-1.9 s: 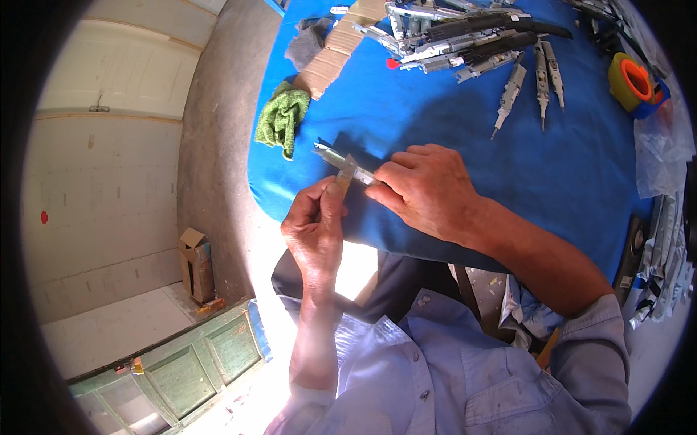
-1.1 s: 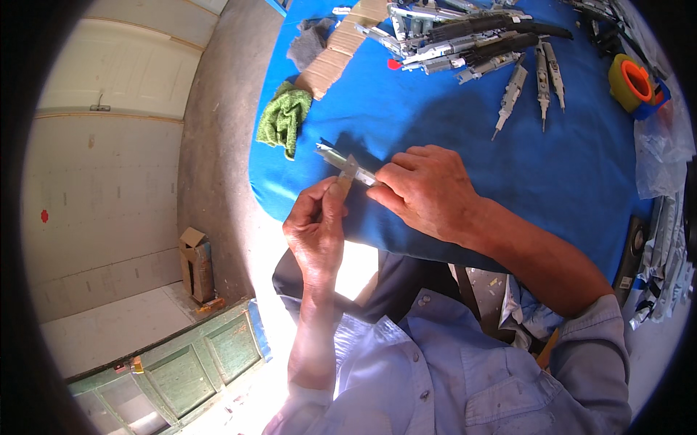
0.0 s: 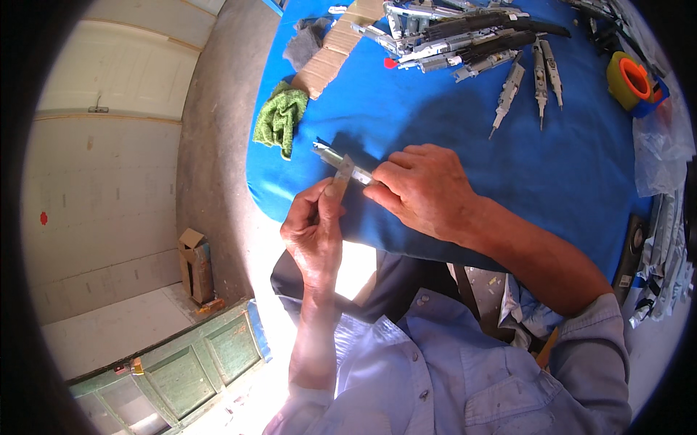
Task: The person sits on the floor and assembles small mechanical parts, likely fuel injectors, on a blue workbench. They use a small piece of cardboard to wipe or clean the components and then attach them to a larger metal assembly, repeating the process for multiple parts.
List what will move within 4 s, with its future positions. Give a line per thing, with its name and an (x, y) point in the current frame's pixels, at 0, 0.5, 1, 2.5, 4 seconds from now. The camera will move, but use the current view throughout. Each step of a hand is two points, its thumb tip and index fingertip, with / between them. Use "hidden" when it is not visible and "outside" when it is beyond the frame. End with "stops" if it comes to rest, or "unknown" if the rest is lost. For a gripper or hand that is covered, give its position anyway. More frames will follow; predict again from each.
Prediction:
silver cylindrical metal part with pointed tip: (359, 174) (361, 176) (360, 174) (360, 173) (337, 319)
small blade with tape-wrapped handle: (341, 178) (344, 180) (343, 179) (345, 178) (300, 328)
left hand: (333, 189)/(333, 184) (335, 189)/(336, 184) (335, 190)/(335, 184) (336, 188)/(338, 183) (291, 337)/(296, 327)
right hand: (375, 193)/(389, 186) (375, 192)/(389, 186) (375, 193)/(385, 184) (374, 192)/(388, 186) (322, 285)/(317, 300)

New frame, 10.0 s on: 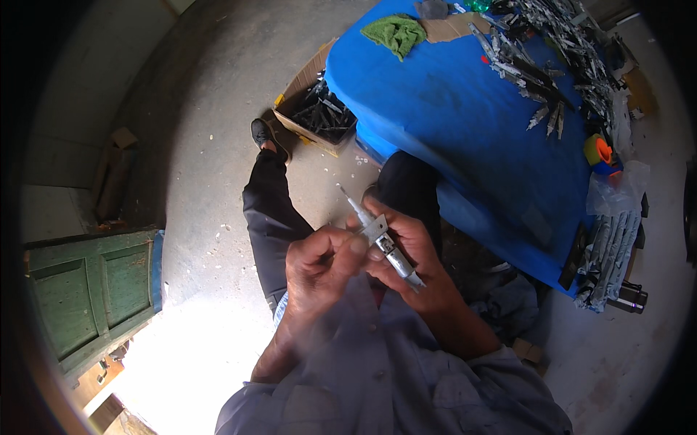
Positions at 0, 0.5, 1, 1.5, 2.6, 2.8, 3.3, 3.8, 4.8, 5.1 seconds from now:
small blade with tape-wrapped handle: (371, 231) (372, 229) (368, 226) stops
left hand: (360, 242)/(360, 249) (358, 239)/(357, 247) (357, 238)/(360, 234) (359, 235)/(360, 225) (348, 231)/(352, 231) (351, 233)/(353, 231) stops
right hand: (376, 198)/(353, 221) (375, 193)/(352, 215) (383, 189)/(358, 210) (382, 185)/(357, 206) (384, 185)/(357, 201) (383, 183)/(354, 199) (382, 186)/(353, 201) (380, 187)/(352, 202) (373, 189)/(351, 211) (373, 186)/(351, 210)

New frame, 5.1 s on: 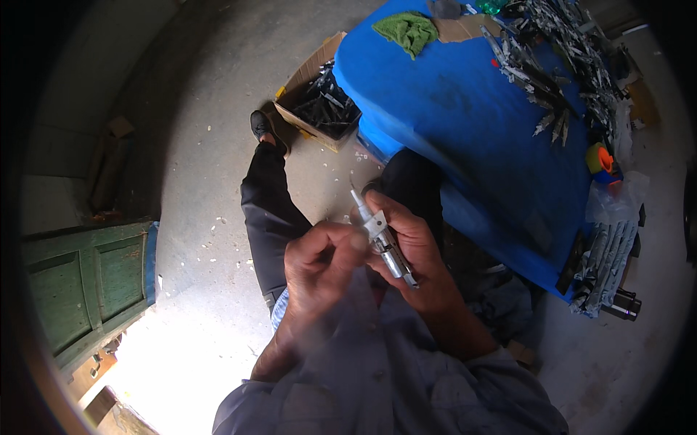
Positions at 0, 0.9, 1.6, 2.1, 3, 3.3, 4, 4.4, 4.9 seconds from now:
silver cylindrical metal part with pointed tip: (383, 239) (383, 239) (383, 240) (385, 240) (385, 238) (384, 238) (387, 235) (405, 205) (459, 179)
small blade with tape-wrapped handle: (372, 226) (373, 227) (370, 225) (373, 228) (374, 231) (368, 228) (369, 228) (355, 220) (380, 216)
left hand: (361, 238)/(361, 237) (365, 239)/(366, 240) (360, 237)/(361, 238) (364, 239)/(363, 241) (362, 243)/(361, 244) (356, 239)/(356, 241) (355, 241)/(355, 243) (340, 226)/(346, 236) (369, 223)/(370, 232)
right hand: (382, 188)/(359, 212) (379, 190)/(363, 215) (377, 189)/(363, 215) (379, 191)/(362, 215) (380, 186)/(357, 207) (380, 186)/(356, 206) (390, 183)/(361, 203) (434, 182)/(404, 179) (489, 175)/(468, 164)

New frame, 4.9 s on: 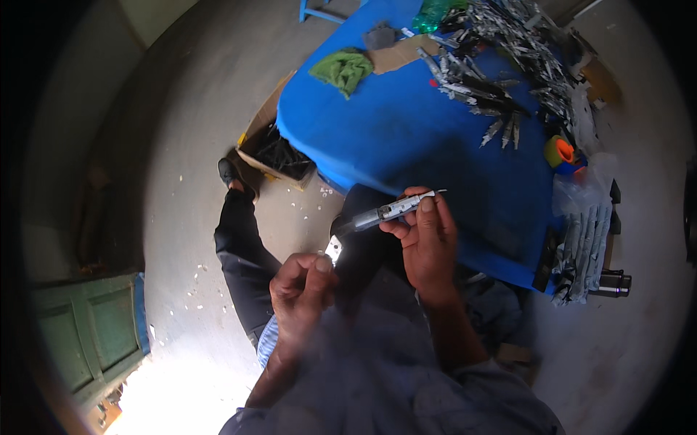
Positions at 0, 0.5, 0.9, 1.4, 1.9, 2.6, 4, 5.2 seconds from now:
silver cylindrical metal part with pointed tip: (393, 210) (494, 191) (499, 194) (501, 174) stops
small blade with tape-wrapped handle: (331, 253) (324, 206) (395, 179) (429, 206) (428, 221) (413, 227) (396, 221) (380, 215)
left hand: (321, 261)/(325, 269) (326, 215)/(325, 212) (402, 195)/(395, 168) (428, 216)/(422, 199) (416, 221)/(416, 225) (401, 229)/(399, 232) (385, 219)/(386, 227) (371, 226)/(369, 225)
right hand: (428, 199)/(408, 191) (518, 199)/(510, 191) (516, 207)/(507, 200) (458, 232)/(448, 218) (417, 233)/(413, 230) (412, 232)/(407, 238) (406, 228)/(393, 238) (377, 235)/(387, 231)

